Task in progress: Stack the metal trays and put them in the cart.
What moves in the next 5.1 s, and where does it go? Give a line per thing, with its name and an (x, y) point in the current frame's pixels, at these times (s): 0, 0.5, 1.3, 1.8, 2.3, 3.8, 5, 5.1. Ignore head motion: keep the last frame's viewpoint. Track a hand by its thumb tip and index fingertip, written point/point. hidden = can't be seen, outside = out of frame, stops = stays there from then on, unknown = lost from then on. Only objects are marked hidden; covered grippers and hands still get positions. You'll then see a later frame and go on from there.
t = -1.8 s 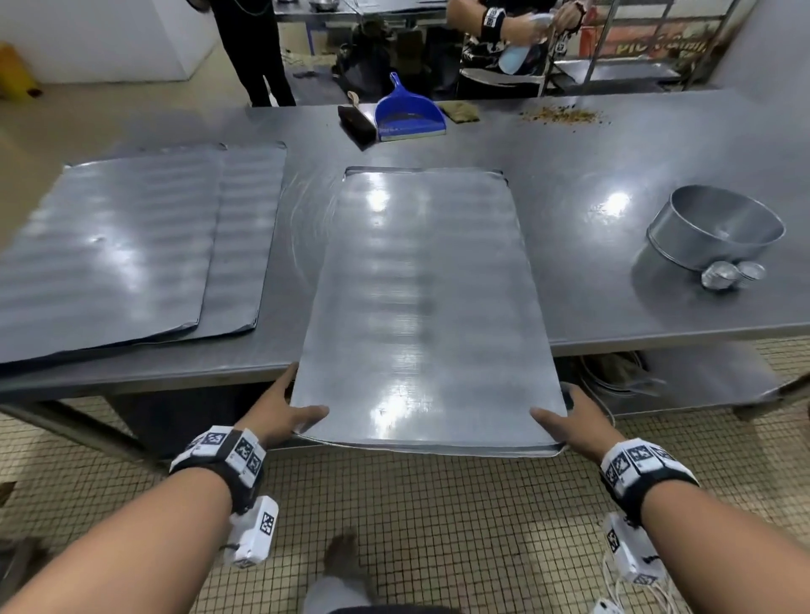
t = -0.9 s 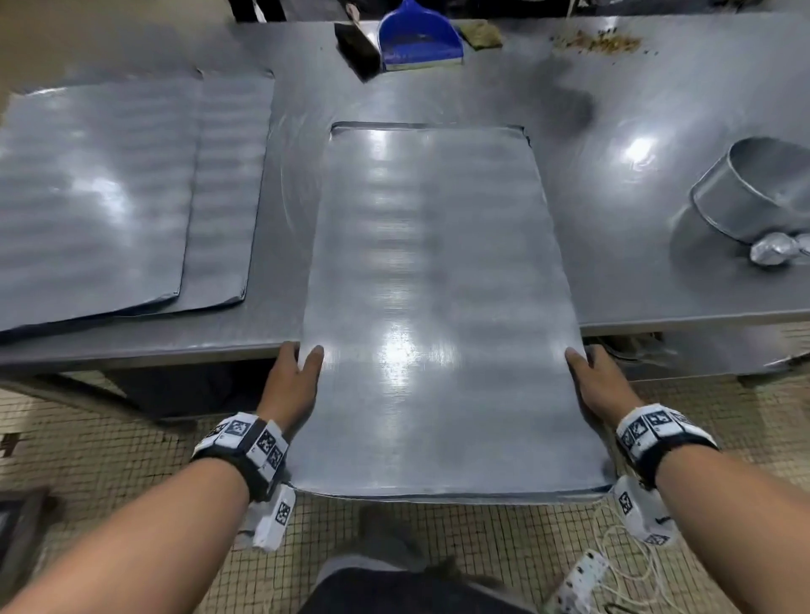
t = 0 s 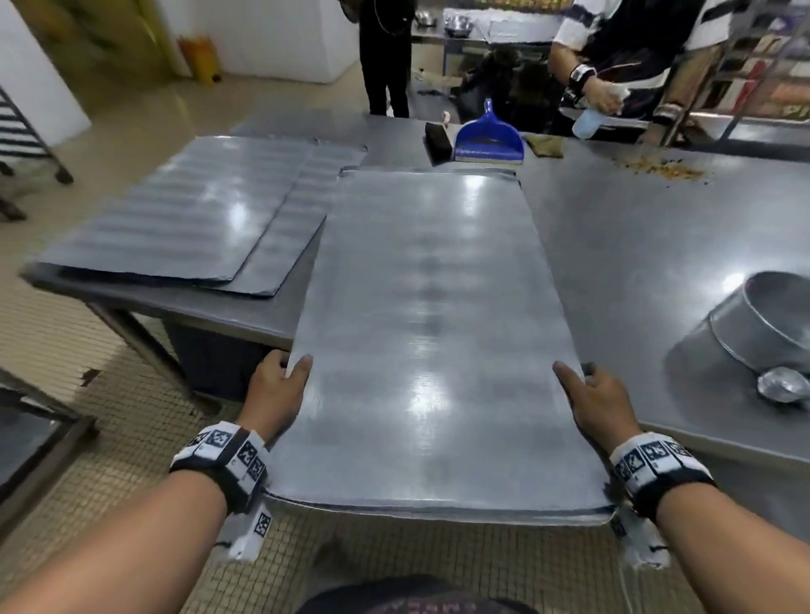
stack of metal trays: (434, 329) (208, 249) outside outside outside outside outside outside
left hand: (308, 355)/(302, 367) (16, 355)/outside outside outside outside outside outside outside
right hand: (557, 363)/(567, 380) (375, 223)/(395, 230) outside outside outside outside outside outside

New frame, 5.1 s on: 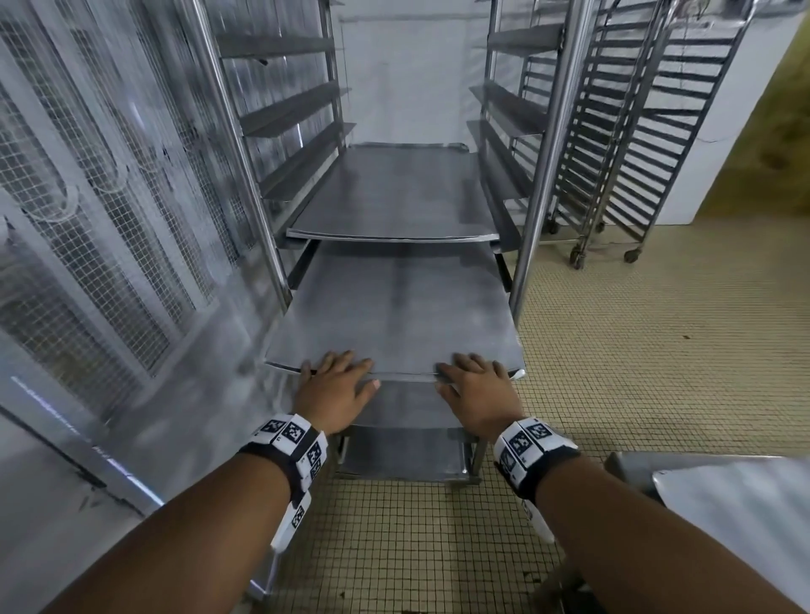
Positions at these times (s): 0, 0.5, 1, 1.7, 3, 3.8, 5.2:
stack of metal trays: (400, 301) (398, 301) (393, 284) (393, 268) (404, 264) hidden hidden
flat metal tray: (753, 513) (753, 513) (753, 513) (753, 513) (753, 513) outside outside
left hand: (376, 379)/(371, 358) (376, 377)/(372, 355) (377, 350)/(365, 339) (382, 303)/(376, 297) (519, 377)/(511, 378) (763, 512)/(730, 488) outside
right hand: (439, 381)/(436, 364) (436, 377)/(436, 361) (418, 347)/(427, 327) (418, 298)/(427, 288) (578, 402)/(582, 413) outside outside

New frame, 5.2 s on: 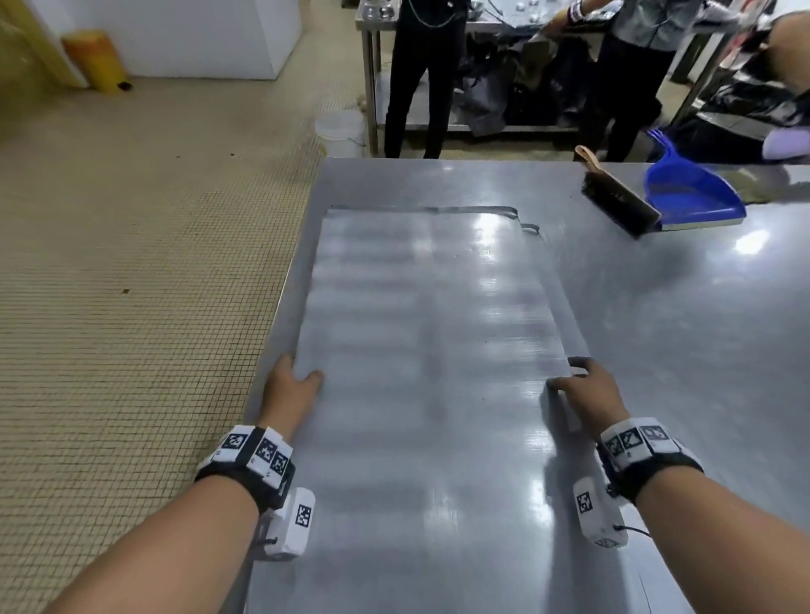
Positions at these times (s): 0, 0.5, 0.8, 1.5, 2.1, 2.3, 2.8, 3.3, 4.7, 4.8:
flat metal tray: (430, 399) (472, 379) (481, 383) (509, 388) (524, 442) (542, 493) (560, 546) outside outside outside
flat metal tray: (557, 297) (557, 297) (557, 297) (557, 297) (557, 297) (557, 297) (475, 395) (494, 424) (530, 509) (538, 528)
left hand: (319, 372)/(310, 358) (350, 363)/(330, 348) (340, 375)/(338, 391) (377, 394)/(359, 390) (457, 567)/(436, 537) outside/(451, 613) outside outside outside outside
right hand: (556, 386)/(567, 364) (575, 377)/(585, 360) (578, 376)/(591, 379) (594, 367)/(600, 369) (567, 516)/(568, 513) outside/(578, 595) outside outside outside outside

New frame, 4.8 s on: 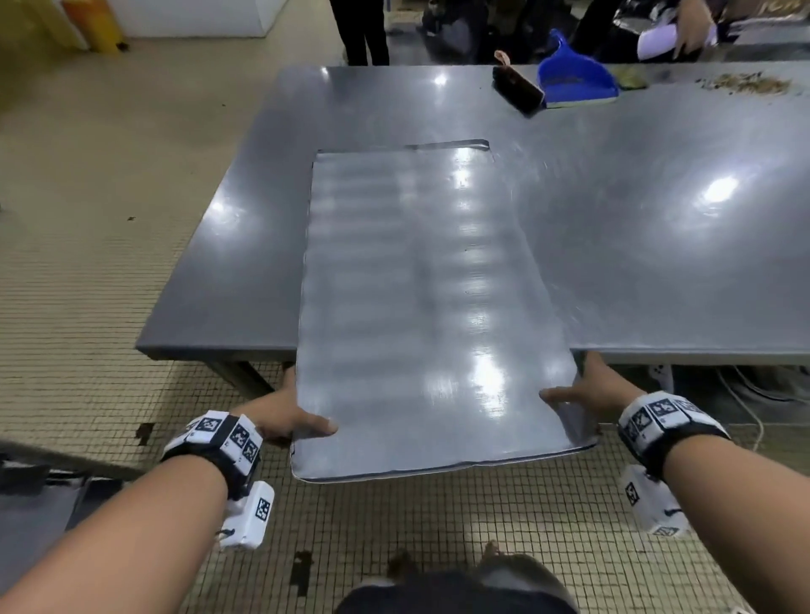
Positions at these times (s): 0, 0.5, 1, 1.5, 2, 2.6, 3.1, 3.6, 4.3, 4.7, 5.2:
flat metal tray: (424, 301) (427, 319) (454, 332) (549, 334) (479, 292) (336, 356) outside outside outside outside outside
flat metal tray: (424, 310) (429, 325) (447, 338) (518, 337) (446, 297) (300, 361) outside outside outside outside outside
left hand: (339, 436)/(304, 368) (309, 364)/(309, 367) (331, 386)/(331, 393) (408, 404)/(404, 416) (320, 407)/(311, 419) outside outside outside outside outside outside
right hand: (541, 397)/(569, 362) (551, 359)/(564, 358) (577, 355)/(584, 352) (652, 309)/(666, 333) (576, 245)/(581, 254) (416, 220)/(419, 222) (349, 387)/(356, 380) (244, 471)/(290, 435) (107, 519)/(146, 493) (29, 490)/(65, 449) outside

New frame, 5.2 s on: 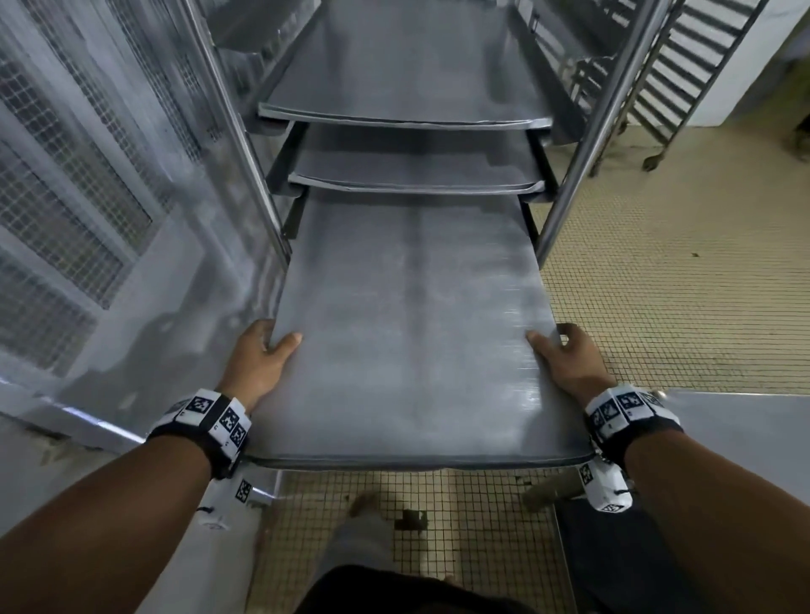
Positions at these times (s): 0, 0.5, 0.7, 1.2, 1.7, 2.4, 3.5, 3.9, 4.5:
flat metal tray: (415, 317) (406, 272) (408, 267) (410, 265) (412, 270) (408, 237) (411, 215) (411, 215) (412, 192)
flat metal tray: (415, 323) (407, 282) (408, 278) (409, 274) (411, 278) (408, 246) hidden hidden hidden
steel tray rack cart: (408, 95) (408, 95) (408, 95) (408, 95) (408, 95) (408, 95) (408, 95) outside outside
left hand: (298, 335)/(280, 327) (306, 265)/(294, 259) (313, 254)/(295, 254) (341, 302)/(326, 271) (379, 356)/(376, 324) (386, 293)/(390, 276) (266, 174)/(243, 199) outside outside
right hand: (529, 330)/(546, 332) (505, 270)/(524, 276) (502, 258)/(522, 265) (497, 282)/(508, 281) (444, 354)/(445, 324) (450, 287)/(449, 277) (581, 167)/(606, 176) outside outside

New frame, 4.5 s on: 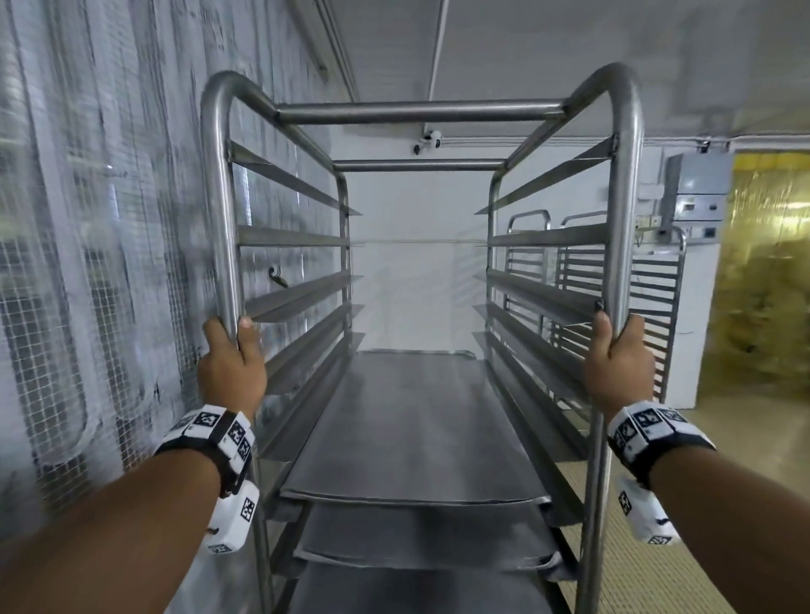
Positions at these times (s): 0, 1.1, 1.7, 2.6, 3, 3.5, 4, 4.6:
stack of metal trays: (427, 534) (422, 437) (423, 397) (420, 362) (423, 349) (423, 338) (422, 328) (423, 321)
flat metal tray: (424, 592) (419, 456) (423, 412) (418, 370) (422, 357) (421, 344) (420, 333) (422, 326)
steel tray rack cart: (418, 399) (416, 350) (417, 329) (417, 310) (419, 304) (418, 297) (418, 292) (420, 288)
left hand: (244, 319)/(224, 325) (312, 300)/(301, 308) (337, 289)/(326, 297) (357, 282)/(351, 287) (367, 281)/(361, 286) (374, 278)/(368, 282) (378, 274)/(374, 279) (384, 272)/(380, 277)
right hand: (604, 316)/(615, 334) (524, 300)/(537, 314) (504, 290)/(511, 300) (483, 284)/(488, 291) (477, 281)/(481, 286) (469, 277)/(473, 282) (463, 275)/(467, 279) (460, 272)/(464, 277)

